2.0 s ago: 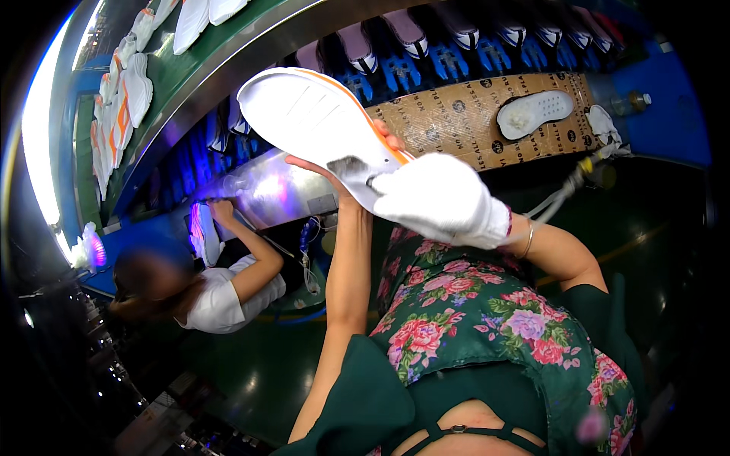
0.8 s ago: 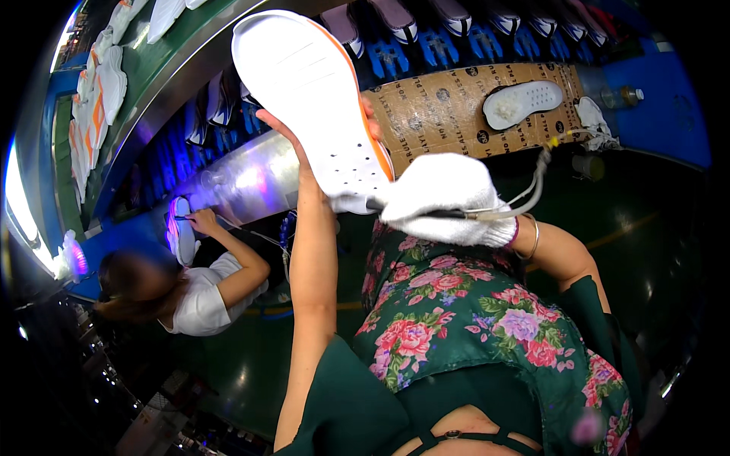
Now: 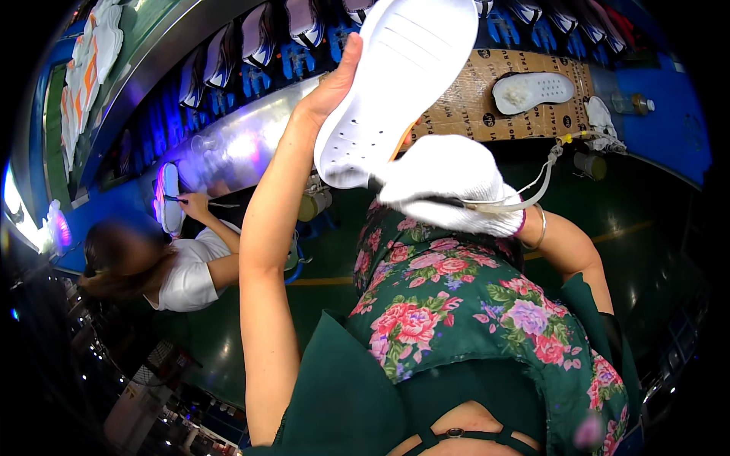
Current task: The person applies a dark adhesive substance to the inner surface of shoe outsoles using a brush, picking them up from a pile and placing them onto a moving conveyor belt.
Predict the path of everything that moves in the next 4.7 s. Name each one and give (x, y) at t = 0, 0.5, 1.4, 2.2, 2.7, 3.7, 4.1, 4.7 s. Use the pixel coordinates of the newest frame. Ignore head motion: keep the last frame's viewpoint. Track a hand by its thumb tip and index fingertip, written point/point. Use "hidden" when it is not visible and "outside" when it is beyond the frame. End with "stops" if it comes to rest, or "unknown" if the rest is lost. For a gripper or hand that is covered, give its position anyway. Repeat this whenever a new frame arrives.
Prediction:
glue brush with feed tube: (375, 184) (379, 178) (413, 129) (413, 37) (376, 75) (411, 129) (386, 118) (367, 178)
white outsole with orange stripe: (394, 82) (400, 112) (398, 116) (392, 89) (388, 55) (344, 35) (339, 39) (365, 45)
left hand: (343, 35)/(412, 50) (412, 57)/(415, 72) (349, 113)/(397, 90) (376, 125)/(421, 86) (365, 109)/(418, 71) (291, 78)/(393, 28) (269, 69)/(384, 27) (255, 45)/(391, 17)
right hand: (405, 209)/(388, 205) (407, 195)/(392, 191) (442, 143)/(438, 134) (439, 120)/(429, 70) (420, 104)/(422, 76) (415, 141)/(411, 126) (406, 162)/(395, 146) (391, 205)/(379, 197)

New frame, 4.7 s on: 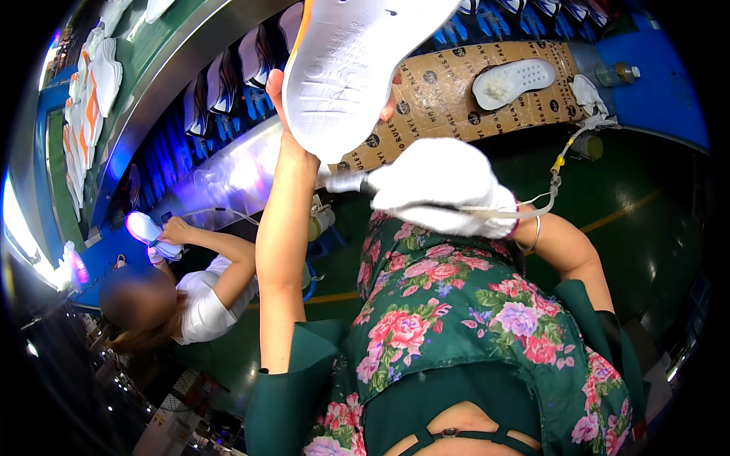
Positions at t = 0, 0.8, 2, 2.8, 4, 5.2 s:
glue brush with feed tube: (368, 185) (405, 55) (431, 125) (422, 125) (334, 138) (329, 146)
white outsole with orange stripe: (348, 63) (358, 82) hidden hidden hidden hidden
white outsole with orange stripe: outside outside hidden outside (353, 165) (327, 140)
left hand: (250, 76)/(368, 32) (303, 106)/(371, 77) outside (159, 32)/(157, 15) (294, 160)/(378, 127) (269, 158)/(323, 106)
right hand: (394, 207)/(380, 200) (429, 89)/(418, 70) (444, 131)/(444, 120) (436, 126)/(434, 115) (362, 147)/(351, 124) (370, 182)/(339, 173)

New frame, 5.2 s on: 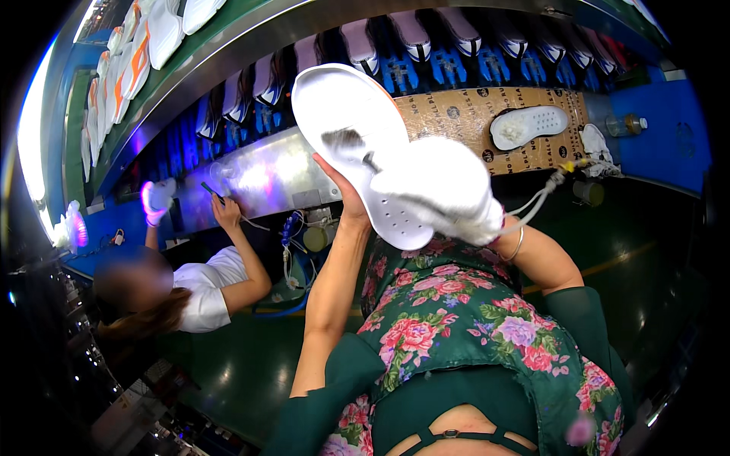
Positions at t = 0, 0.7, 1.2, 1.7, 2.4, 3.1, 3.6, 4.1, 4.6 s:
glue brush with feed tube: (372, 160) (362, 209) (379, 188) (373, 225) (375, 224) (417, 128) (407, 168) (397, 114) (392, 103)
white outsole with orange stripe: (362, 154) (316, 135) (321, 128) (369, 120) (401, 155) (385, 136) (392, 150) (376, 134) (380, 116)
left hand: (306, 160)/(362, 122) (268, 151)/(352, 122) (266, 135)/(351, 103) (302, 95)/(394, 91) (406, 105)/(406, 121) (361, 117)/(401, 109) (327, 164)/(389, 127) (340, 160)/(398, 114) (365, 144)/(424, 111)
right hand: (401, 197)/(379, 185) (385, 236)/(373, 226) (398, 225)/(383, 214) (393, 249)/(376, 244) (400, 236)/(382, 235) (435, 139)/(429, 125) (429, 189)/(418, 177) (422, 157)/(409, 136) (411, 152)/(407, 116)

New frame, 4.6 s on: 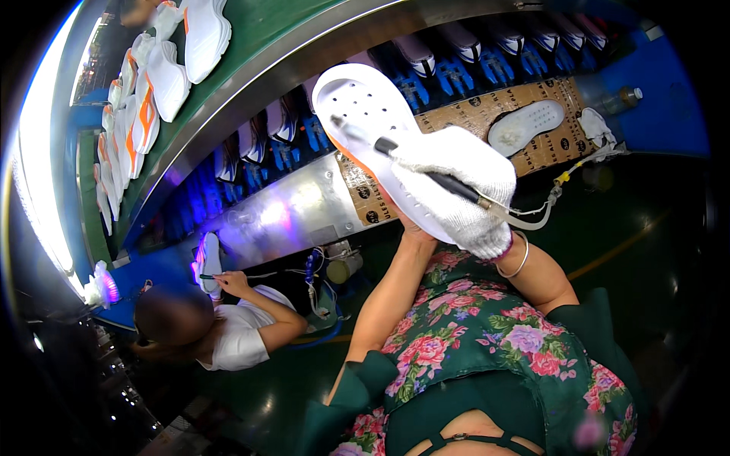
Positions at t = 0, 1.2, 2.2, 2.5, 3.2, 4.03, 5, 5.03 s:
glue brush with feed tube: (386, 146) (377, 194) (393, 245) (392, 224) (393, 220) (447, 173) (466, 153) (471, 151)
white outsole with orange stripe: (382, 148) (350, 127) (359, 134) (377, 133) (365, 120) outside outside outside
white outsole with orange stripe: (205, 36) (205, 36) (205, 36) (205, 36) (205, 36) (205, 36) (186, 151) (193, 169)
left hand: (373, 177)/(423, 135) (319, 160)/(395, 111) (291, 153)/(386, 107) (299, 128)/(399, 105) (310, 137)/(376, 107) (290, 16)/outside (163, 223)/(145, 225) (164, 244)/(144, 247)
right hand: (411, 188)/(400, 157) (403, 215)/(392, 199) (418, 252)/(406, 250) (415, 247)/(395, 244) (413, 223)/(407, 211) (461, 179)/(459, 167) (481, 157)/(477, 144) (487, 155)/(484, 141)

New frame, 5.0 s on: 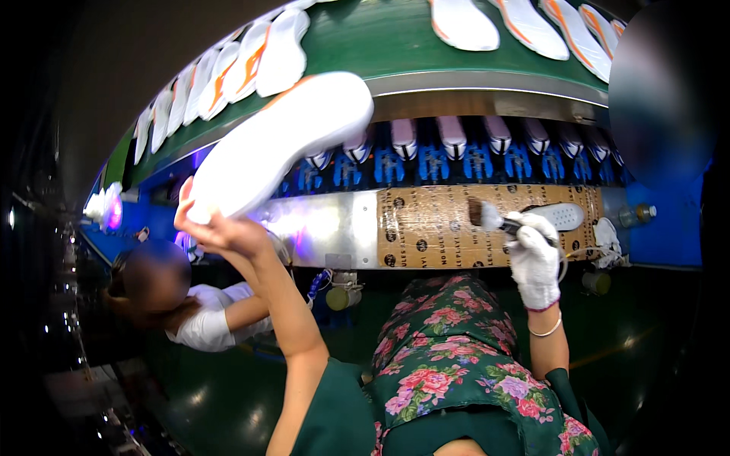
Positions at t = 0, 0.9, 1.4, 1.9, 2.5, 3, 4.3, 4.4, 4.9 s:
glue brush with feed tube: (510, 226) (425, 208) (441, 210) (408, 266) (403, 278) (407, 282) (421, 261) (420, 261) (472, 160)
white outsole with orange stripe: (277, 142) (417, 246) (422, 252) (395, 217) (375, 206) (378, 195) (442, 202) (438, 201) (344, 57)
left hand: (209, 196)/(186, 188) (375, 238)/(430, 216) (377, 242)/(442, 222) (352, 225)/(410, 200) (325, 215)/(403, 206) (326, 188)/(406, 179) (429, 165)/(440, 185) (419, 162)/(436, 185) (314, 59)/(354, 30)
right hand: (521, 233)/(522, 221) (442, 237)/(438, 217) (451, 242)/(448, 229) (426, 291)/(414, 282) (416, 300)/(407, 292) (425, 298)/(416, 290) (433, 288)/(420, 280) (435, 284)/(422, 273) (496, 165)/(485, 146)

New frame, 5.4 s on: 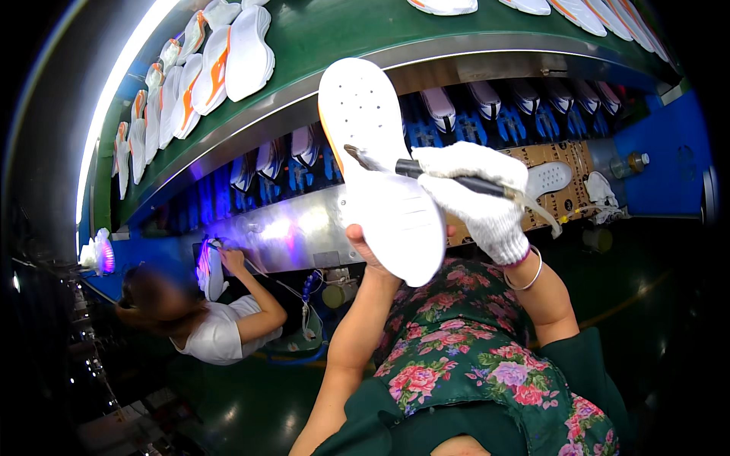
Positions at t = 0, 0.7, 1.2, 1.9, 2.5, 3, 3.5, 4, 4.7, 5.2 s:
glue brush with feed tube: (407, 168) (398, 174) (391, 174) (385, 222) (391, 240) (391, 260) (397, 240) (412, 203) (470, 197) (449, 212)
white outsole with orange stripe: (380, 173) (401, 187) (391, 161) (367, 165) (362, 158) (377, 167) (400, 168) (393, 170) (365, 19) (370, 11)
white outsole with orange stripe: (249, 54) (249, 54) (249, 54) (249, 54) (249, 54) (249, 54) (249, 54) (249, 54) (249, 54) (260, 65)
left hand: (334, 221)/(391, 169) (384, 216)/(424, 183) (369, 198)/(409, 164) (339, 195)/(395, 145) (321, 190)/(390, 148) (302, 177)/(396, 149) (324, 153)/(407, 139) (336, 186)/(401, 168) (337, 45)/(378, 28) (271, 92)/(263, 81)
right hand: (429, 182)/(427, 163) (424, 204)/(418, 181) (413, 217)/(409, 190) (406, 253)/(396, 221) (406, 264)/(396, 254) (413, 277)/(403, 269) (414, 273)/(402, 267) (430, 219)/(425, 205) (483, 206)/(482, 193) (465, 215)/(462, 205)

